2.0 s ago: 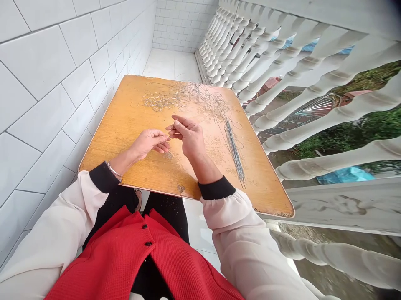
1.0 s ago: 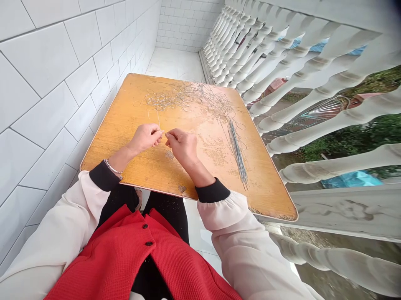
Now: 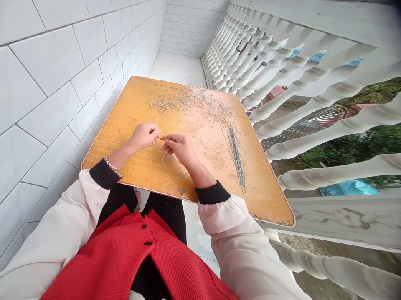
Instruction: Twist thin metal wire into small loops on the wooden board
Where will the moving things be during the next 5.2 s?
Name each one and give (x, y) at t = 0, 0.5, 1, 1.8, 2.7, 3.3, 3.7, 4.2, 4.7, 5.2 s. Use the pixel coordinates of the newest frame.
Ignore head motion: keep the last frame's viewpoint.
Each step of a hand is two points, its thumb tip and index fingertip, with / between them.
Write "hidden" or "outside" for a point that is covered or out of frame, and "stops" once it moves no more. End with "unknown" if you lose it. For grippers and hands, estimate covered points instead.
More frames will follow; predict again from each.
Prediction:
thin metal wire: (159, 136) (166, 144) (164, 141) (163, 136) (165, 128) (161, 136) (164, 134) (162, 138) (163, 139) (160, 137)
left hand: (160, 132)/(156, 138) (164, 142)/(159, 147) (161, 119)/(160, 127) (159, 128)/(157, 131) (163, 128)/(161, 131) (159, 116)/(156, 124) (158, 123)/(155, 125) (159, 117)/(157, 125) (164, 135)/(164, 134) (163, 127)/(161, 128)
right hand: (161, 140)/(160, 141) (164, 134)/(162, 135) (162, 137)/(163, 140) (165, 136)/(163, 138) (169, 126)/(167, 131) (160, 135)/(158, 140) (165, 129)/(164, 138) (165, 129)/(163, 138) (160, 133)/(159, 142) (158, 134)/(157, 141)

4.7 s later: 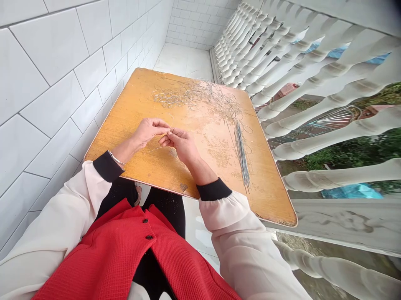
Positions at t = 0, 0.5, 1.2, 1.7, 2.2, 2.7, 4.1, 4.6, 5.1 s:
thin metal wire: (168, 133) (165, 132) (163, 132) (158, 133) (167, 126) (165, 128) (181, 137) (184, 135) (185, 143)
left hand: (169, 130)/(168, 128) (168, 121)/(166, 122) (166, 119)/(165, 124) (164, 118)/(164, 124) (164, 117)/(165, 124) (165, 121)/(164, 127) (178, 146)/(177, 149) (182, 145)/(180, 146) (182, 153)/(185, 157)
right hand: (164, 128)/(163, 136) (163, 128)/(161, 136) (162, 130)/(161, 135) (157, 133)/(156, 136) (170, 127)/(168, 131) (165, 130)/(165, 132) (184, 115)/(185, 122) (191, 111)/(189, 121) (185, 113)/(184, 123)

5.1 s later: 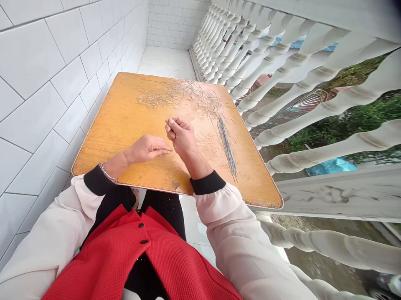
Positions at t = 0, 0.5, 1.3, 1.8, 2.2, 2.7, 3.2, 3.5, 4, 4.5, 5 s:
thin metal wire: (170, 142) (168, 138) (171, 140) (170, 134) (172, 137) (157, 128) (146, 136) (143, 137) (143, 137) (150, 137) (161, 134)
left hand: (169, 153)/(172, 157) (166, 147)/(166, 150) (166, 152)/(164, 155) (167, 146)/(161, 147) (171, 151)/(166, 153) (148, 112)/(147, 119) (146, 116)/(145, 122) (146, 117)/(145, 122) (145, 118)/(145, 123) (138, 102)/(144, 117) (159, 146)/(155, 146)
right hand: (167, 114)/(167, 123) (171, 114)/(170, 121) (178, 111)/(177, 117) (177, 111)/(174, 118) (179, 110)/(174, 118) (157, 126)/(157, 129) (146, 137)/(144, 140) (146, 135)/(140, 141) (145, 136)/(141, 143) (148, 131)/(148, 136) (164, 121)/(163, 124)

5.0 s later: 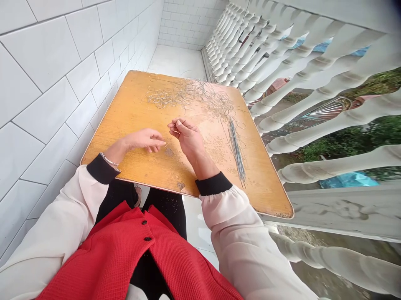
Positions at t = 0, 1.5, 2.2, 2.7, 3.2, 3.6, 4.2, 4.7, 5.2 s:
thin metal wire: (170, 133) (164, 131) (152, 134) (148, 131) (139, 131) (143, 129) stops
left hand: (167, 145)/(163, 145) (166, 128)/(164, 131) (156, 119)/(156, 123) (152, 125)/(147, 124) (135, 122)/(137, 122) (125, 134)/(131, 133) (136, 160)/(140, 148) stops
right hand: (174, 120)/(173, 124) (157, 131)/(157, 136) (152, 142)/(151, 140) (153, 142)/(153, 138) (152, 144)/(152, 143) (150, 147)/(143, 145) (141, 142)/(139, 132) (139, 136)/(139, 124) (140, 134)/(139, 124)

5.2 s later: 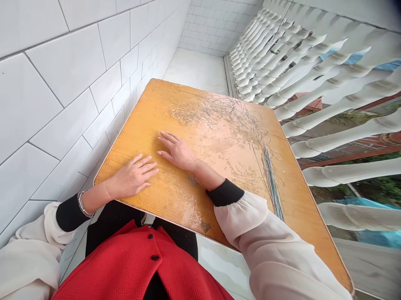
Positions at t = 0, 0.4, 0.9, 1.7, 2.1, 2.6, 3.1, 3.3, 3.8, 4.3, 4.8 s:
thin metal wire: hidden hidden (199, 91) (187, 150) (187, 147) (198, 152) (183, 154) (185, 156) (186, 149) (186, 152) (185, 153)
left hand: (149, 182)/(158, 171) (150, 175)/(155, 167) (148, 173)/(153, 168) (192, 146)/(185, 152) (178, 139)/(174, 148) (171, 152)/(168, 158) (173, 150)/(169, 155) (180, 154)/(175, 159) (175, 150)/(175, 153) (178, 148)/(179, 151) (180, 142)/(178, 147)
right hand: (158, 151)/(156, 138) (172, 118)/(164, 117) (201, 83)/(194, 84) (199, 155)/(186, 155) (194, 159)/(191, 158) (231, 150)/(236, 147) (233, 149)/(226, 141) (188, 162)/(186, 152) (195, 156)/(186, 155) (194, 153)/(187, 156) (190, 154)/(184, 153)

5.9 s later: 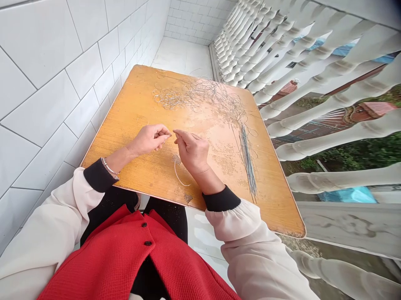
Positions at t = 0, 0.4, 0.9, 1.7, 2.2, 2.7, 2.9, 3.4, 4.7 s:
thin metal wire: (175, 155) (169, 148) (171, 148) (172, 139) (169, 146) (165, 141) (166, 142) (171, 143) (168, 145)
left hand: (168, 138)/(169, 138) (163, 131)/(167, 131) (176, 146)/(176, 143) (184, 155)/(180, 151) (179, 149)/(182, 152) (175, 152)/(178, 156) (173, 150)/(175, 155) (175, 152)/(175, 156) (174, 150)/(173, 150)
right hand: (178, 135)/(170, 134) (177, 134)/(172, 131) (175, 131)/(176, 124) (180, 131)/(177, 135) (182, 133)/(180, 130) (183, 131)/(182, 135) (183, 133)/(184, 137) (188, 133)/(183, 138) (183, 130)/(179, 131)

